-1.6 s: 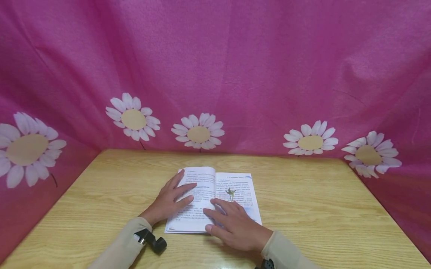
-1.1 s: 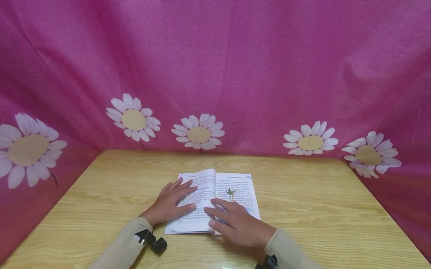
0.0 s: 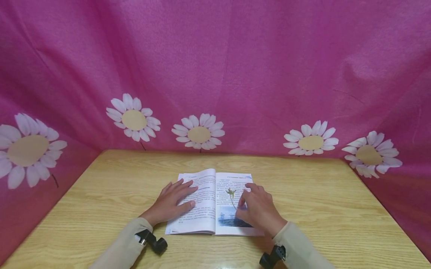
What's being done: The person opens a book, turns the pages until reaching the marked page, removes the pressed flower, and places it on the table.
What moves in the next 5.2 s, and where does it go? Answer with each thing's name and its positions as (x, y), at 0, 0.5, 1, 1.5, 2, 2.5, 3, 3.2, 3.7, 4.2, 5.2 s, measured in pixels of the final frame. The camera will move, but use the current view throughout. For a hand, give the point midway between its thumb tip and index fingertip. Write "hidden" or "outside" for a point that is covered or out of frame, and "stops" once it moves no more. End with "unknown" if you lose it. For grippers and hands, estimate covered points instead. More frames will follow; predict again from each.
pressed flower with thin stem: (232, 197) (232, 197) (230, 195) (226, 196) (227, 194) (227, 200) (231, 199) (231, 199) (234, 197) (243, 188) (270, 183)
right hand: (240, 207) (240, 207) (240, 207) (241, 206) (244, 204) (244, 206) (243, 210) (243, 210) (246, 206) (256, 199) (278, 194)

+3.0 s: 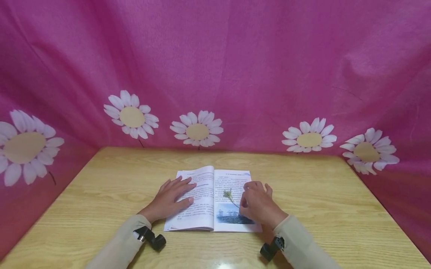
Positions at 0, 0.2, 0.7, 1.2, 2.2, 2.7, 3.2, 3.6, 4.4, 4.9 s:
pressed flower with thin stem: (230, 197) (230, 196) (233, 194) (241, 186) (268, 180) (274, 181) (273, 182) (278, 182) stops
right hand: (242, 207) (242, 207) (245, 203) (255, 196) (276, 191) (281, 192) (281, 192) (282, 192) (259, 177) (244, 187)

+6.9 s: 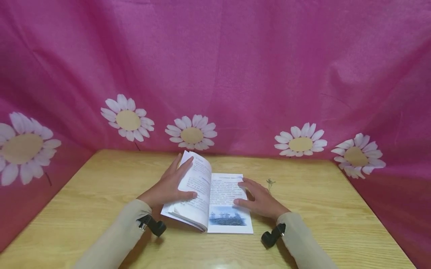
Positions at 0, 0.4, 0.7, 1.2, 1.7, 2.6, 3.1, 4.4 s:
red paperback book: (210, 199) (214, 198) (220, 198) (227, 198) (228, 199) (225, 201) stops
left hand: (200, 174) (213, 174) (226, 177) (249, 181) (253, 185) (260, 197) (232, 192) (222, 202)
right hand: (239, 190) (239, 189) (239, 189) (243, 186) (259, 183) (272, 194) (268, 189) (232, 200)

